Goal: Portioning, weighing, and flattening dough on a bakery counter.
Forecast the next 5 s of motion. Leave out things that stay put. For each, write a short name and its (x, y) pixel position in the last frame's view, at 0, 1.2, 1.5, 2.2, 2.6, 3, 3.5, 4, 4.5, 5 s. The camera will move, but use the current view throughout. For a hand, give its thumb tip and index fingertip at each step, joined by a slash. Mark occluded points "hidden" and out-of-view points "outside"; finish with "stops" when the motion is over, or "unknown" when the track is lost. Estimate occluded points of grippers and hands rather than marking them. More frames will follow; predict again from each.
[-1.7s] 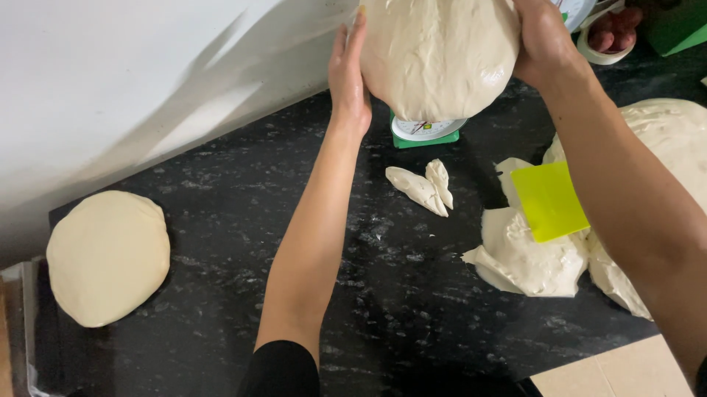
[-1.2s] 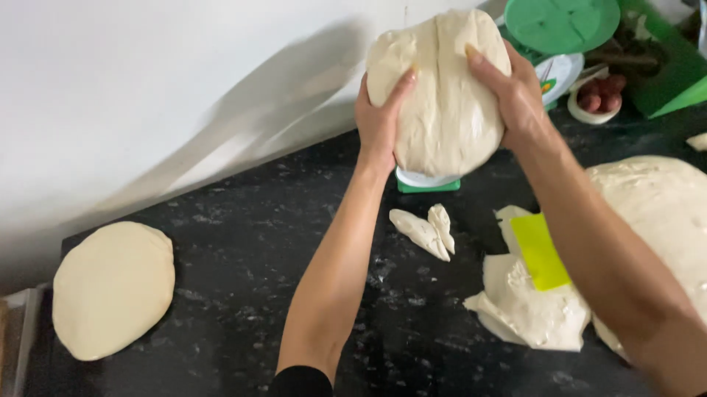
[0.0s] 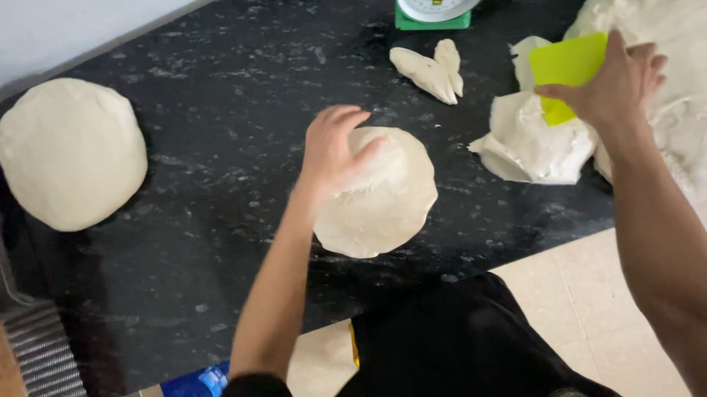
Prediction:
round dough portion: (376, 192) (366, 186) (373, 187) (366, 196) (382, 218) (379, 240) (326, 254) (91, 392) outside (123, 368)
lime green dough scraper: (568, 75) (465, 144) (454, 179) (553, 121) (529, 205) (529, 205) (529, 205) hidden hidden hidden
left hand: (382, 147)/(366, 122) (411, 153)/(412, 128) (434, 168)/(425, 159) (298, 195)/(289, 190) (331, 200)/(336, 200) (303, 249)/(294, 235) (267, 255)/(272, 244) outside/(43, 381) (64, 390)/(48, 355) (102, 348)/(58, 327)
right hand: (549, 86)/(614, 30) (468, 148)/(493, 150) (454, 184)/(471, 186) (507, 132)/(538, 102) (381, 180)/(387, 156) (424, 210)/(433, 169) (340, 224)/(340, 185) (89, 369)/(98, 304) (110, 375)/(71, 341) (100, 343)/(81, 308)

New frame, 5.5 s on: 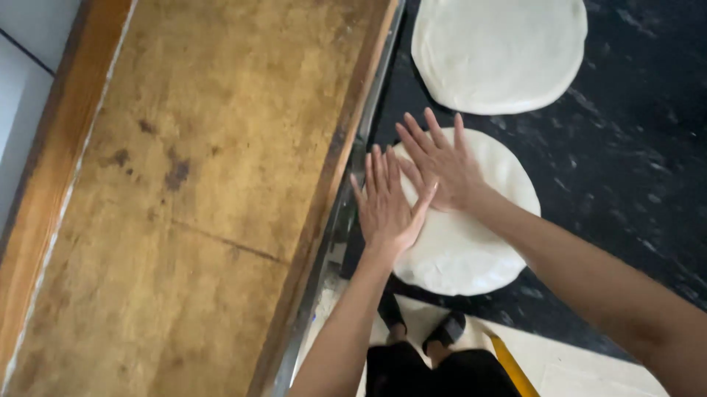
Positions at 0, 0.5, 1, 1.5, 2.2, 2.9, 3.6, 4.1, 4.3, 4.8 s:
round dough portion: (455, 212) (450, 220) (434, 244) (444, 220) (462, 192) (456, 157) (440, 178) (429, 184) (434, 180) (423, 175)
left hand: (433, 188)/(390, 153) (432, 177)/(410, 135) (503, 189)/(491, 148) (517, 216)/(522, 171) (458, 207)/(431, 175) (395, 193)/(374, 168) (403, 175)/(373, 147) (454, 140)/(421, 109) (485, 159)/(445, 125) (509, 189)/(457, 155)
right hand: (402, 164)/(400, 128) (392, 172)/(381, 139) (421, 197)/(418, 158) (466, 190)/(462, 152) (458, 213)/(464, 174) (381, 169)/(373, 136) (380, 144)/(368, 111) (421, 143)/(405, 108) (445, 144)/(431, 111) (456, 153)/(443, 124)

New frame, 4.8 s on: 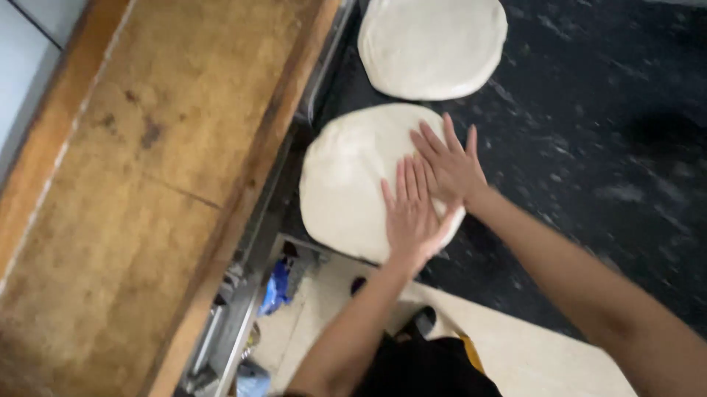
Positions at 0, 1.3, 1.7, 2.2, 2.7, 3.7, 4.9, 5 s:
round dough portion: (383, 183) (538, 190) (538, 190) (538, 190) (538, 190) (538, 190) hidden hidden
left hand: (460, 201)/(417, 166) outside outside outside outside outside outside outside
right hand: (420, 164)/(410, 136) outside outside outside outside outside outside outside

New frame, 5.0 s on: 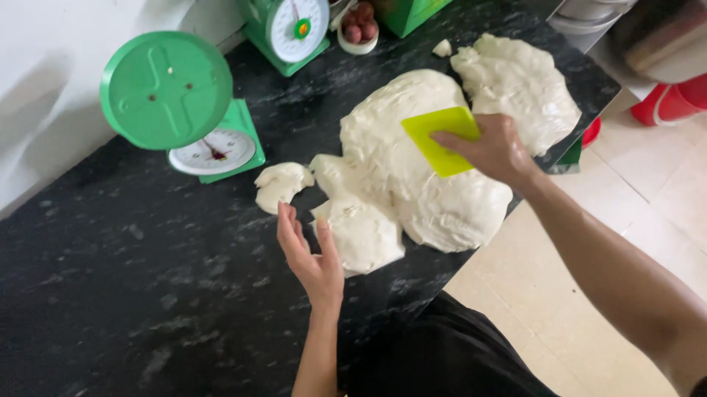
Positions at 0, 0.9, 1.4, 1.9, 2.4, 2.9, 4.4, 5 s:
lime green dough scraper: (444, 140) (473, 110) (439, 135) (454, 53) (456, 94) (477, 36) (511, 85) (452, 133)
round dough portion: (518, 90) (533, 100) (510, 84) (522, 81) (521, 85) (517, 99) (510, 124) (417, 178)
left hand: (325, 220)/(282, 203) (509, 127)/(471, 136) (493, 115)/(470, 129) (492, 103)/(463, 112) (491, 95)/(482, 109) (485, 95)/(452, 111) (514, 136)/(470, 151) (383, 212)/(350, 220)
right hand: (436, 138)/(454, 137) (476, 98)/(466, 103) (445, 124)/(432, 124) (454, 57)/(431, 43) (459, 88)/(454, 91) (474, 37)/(467, 28) (502, 101)/(498, 97) (428, 143)/(422, 143)

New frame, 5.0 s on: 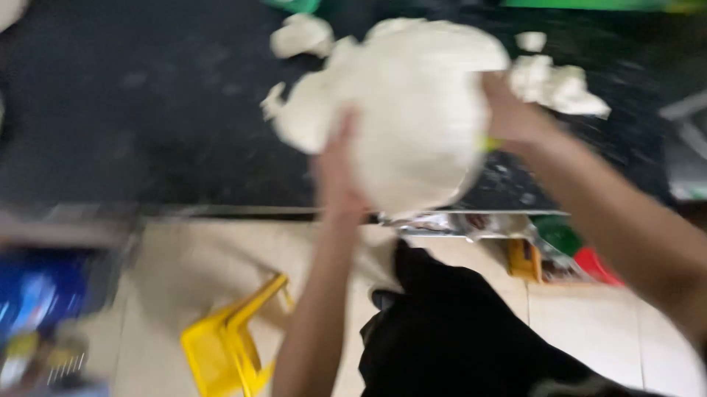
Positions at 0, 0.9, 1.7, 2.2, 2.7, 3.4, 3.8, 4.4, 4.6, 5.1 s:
lime green dough scraper: (489, 143) (275, 84) (283, 52) (283, 52) (283, 52) (283, 52) (290, 51) (280, 49) (252, 48) (226, 60)
round dough portion: (418, 138) (184, 98) (176, 116) (194, 116) outside outside stops
clump of dough scraps: (302, 36) (302, 36) (302, 36) (302, 36) (302, 36) (302, 36) (309, 18) (287, 76) (240, 78) (230, 89)
left hand: (351, 111)/(336, 114) (113, 57)/(128, 58) (133, 42)/(156, 43) (139, 83)/(147, 68) outside outside (295, 24)/outside (270, 87)/(288, 60) (224, 89)/(241, 51) (222, 106)/(230, 73)
right hand: (464, 135)/(461, 132) (284, 78)/(302, 84) (176, 51)/(191, 70) (173, 90)/(224, 70) outside outside (288, 63)/(346, 51) (301, 56)/(323, 68) (268, 52)/(289, 70) (243, 78)/(256, 82)

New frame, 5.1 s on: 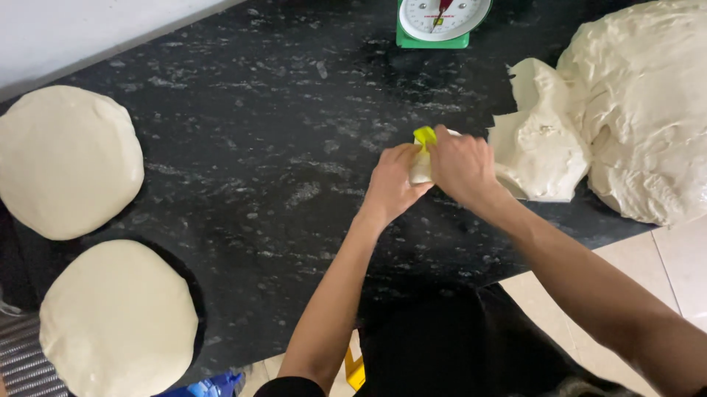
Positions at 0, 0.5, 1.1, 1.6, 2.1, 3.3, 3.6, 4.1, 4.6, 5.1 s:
lime green dough scraper: (425, 139) (484, 150) (503, 124) (502, 134) (496, 153) (517, 136) (514, 137) (512, 148) (555, 148) (483, 136)
clump of dough scraps: (423, 164) outside outside hidden hidden outside outside outside (456, 45) (445, 149)
left hand: (435, 186)/(421, 149) (446, 39)/outside outside outside (446, 147)/(448, 104) outside outside outside unknown
right hand: (433, 146)/(444, 144) (481, 134)/(489, 144) (492, 109)/(504, 129) (495, 116)/(509, 134) (495, 137)/(507, 143) (524, 127)/(528, 134) (521, 127)/(525, 135) (514, 131)/(519, 148) (546, 135)/(571, 147) (484, 131)/(505, 123)

